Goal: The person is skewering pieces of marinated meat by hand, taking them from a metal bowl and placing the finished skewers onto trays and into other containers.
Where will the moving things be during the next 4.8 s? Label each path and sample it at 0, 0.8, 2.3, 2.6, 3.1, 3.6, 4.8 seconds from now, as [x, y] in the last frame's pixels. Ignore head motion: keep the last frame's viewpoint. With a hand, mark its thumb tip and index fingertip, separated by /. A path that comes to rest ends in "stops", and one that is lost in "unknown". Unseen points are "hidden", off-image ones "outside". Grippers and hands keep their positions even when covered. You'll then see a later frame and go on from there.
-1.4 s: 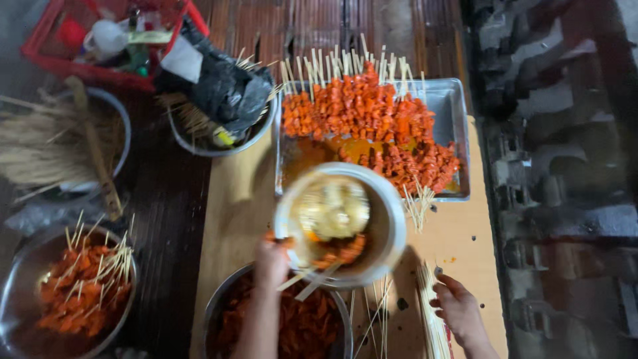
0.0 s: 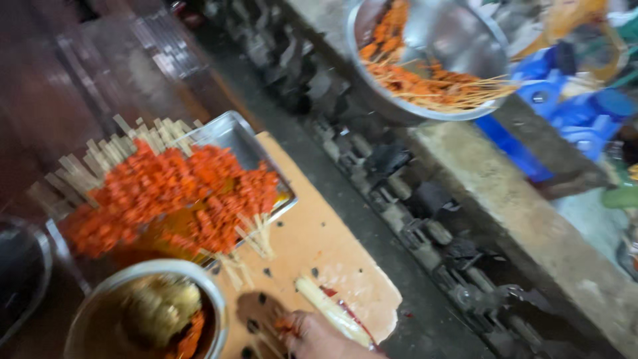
left hand: [129, 330]/[128, 333] outside outside outside outside outside outside
right hand: [290, 339]/[281, 331] outside/[252, 357] outside outside outside outside outside

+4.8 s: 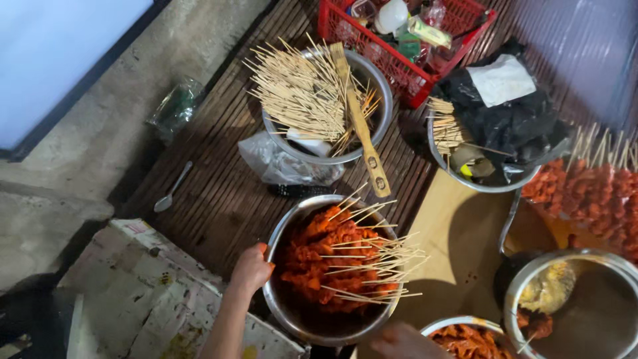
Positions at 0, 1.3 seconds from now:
steel bowl of meat skewers: [332, 270] [315, 234]
black remote-like object: [300, 190] [244, 147]
left hand: [273, 262]/[267, 247] [245, 256]/[235, 243]
right hand: [386, 307]/[387, 306] [250, 154]/[255, 150]

